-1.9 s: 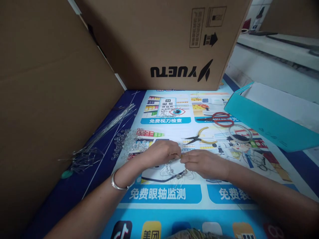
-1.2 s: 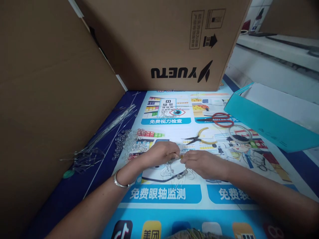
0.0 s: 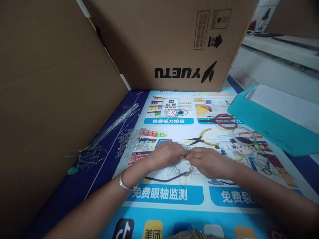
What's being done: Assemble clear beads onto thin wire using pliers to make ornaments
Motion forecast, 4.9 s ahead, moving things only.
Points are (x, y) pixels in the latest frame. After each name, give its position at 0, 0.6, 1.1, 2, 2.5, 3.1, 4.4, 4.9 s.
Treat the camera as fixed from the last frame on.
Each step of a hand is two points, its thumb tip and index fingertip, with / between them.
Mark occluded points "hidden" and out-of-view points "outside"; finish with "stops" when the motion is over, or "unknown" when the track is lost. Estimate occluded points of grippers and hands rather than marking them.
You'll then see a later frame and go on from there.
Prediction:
beaded wire ornament: (182, 167) (181, 168) (179, 163) (177, 164) stops
yellow-handled pliers: (202, 139) (202, 139) (202, 139) (207, 139) (194, 158) stops
left hand: (182, 156)/(183, 157) (181, 156)/(181, 158) (179, 153)/(178, 156) (176, 158)/(177, 158) (176, 158)/(178, 159) (174, 158)/(176, 158) (174, 153)/(177, 159) (173, 151)/(176, 157)
right hand: (196, 164)/(191, 167) (199, 165)/(189, 167) (213, 145)/(208, 135) (208, 143)/(208, 139) (196, 162)/(195, 157) (197, 160)/(198, 161) (198, 161)/(193, 158) (197, 161)/(195, 159)

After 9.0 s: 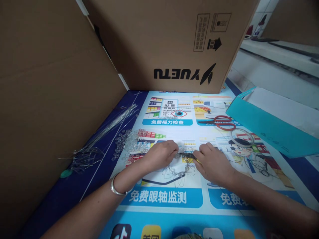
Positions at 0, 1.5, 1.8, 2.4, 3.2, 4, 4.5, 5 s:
yellow-handled pliers: (195, 157) (196, 158) (197, 157) (198, 156) (206, 146) (212, 143) stops
left hand: (175, 151)/(177, 153) (175, 150)/(176, 154) (175, 150)/(176, 152) (176, 149)/(176, 152) (175, 149)/(177, 153) (181, 152)/(185, 154) (180, 153)/(183, 154) (180, 156)/(182, 153)
right hand: (196, 160)/(195, 156) (195, 160)/(196, 158) (196, 160)/(196, 157) (196, 159)/(196, 157) (204, 152)/(203, 140) (196, 162)/(189, 164) (195, 163)/(190, 164) (193, 166)/(193, 168)

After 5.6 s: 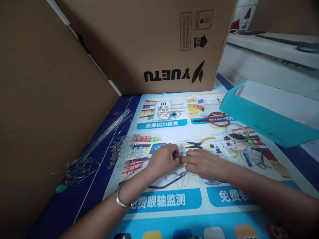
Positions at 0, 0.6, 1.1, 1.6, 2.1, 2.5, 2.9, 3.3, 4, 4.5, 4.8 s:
left hand: (176, 157)/(178, 156) (177, 158)/(176, 154) (176, 158)/(175, 153) (175, 158)/(174, 157) (174, 158)/(172, 159) (173, 156)/(173, 158) (174, 158)/(176, 158) stops
right hand: (189, 168)/(190, 169) (185, 158)/(182, 161) (181, 156)/(178, 162) (181, 155)/(179, 158) (179, 153)/(177, 155) (179, 154)/(175, 157) (182, 161)/(179, 156) (182, 161)/(181, 156) (183, 161)/(181, 157) (184, 158)/(181, 157) (183, 157)/(181, 157)

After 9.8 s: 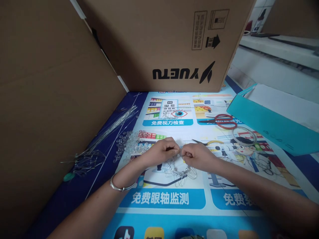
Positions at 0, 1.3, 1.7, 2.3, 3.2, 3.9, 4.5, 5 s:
right hand: (186, 157)/(185, 159) (187, 157)/(187, 158) (187, 157)/(185, 158) (186, 159)/(184, 160) (185, 158)/(184, 160) (187, 158)/(186, 158) (214, 154)/(211, 140) (213, 156)/(211, 150)

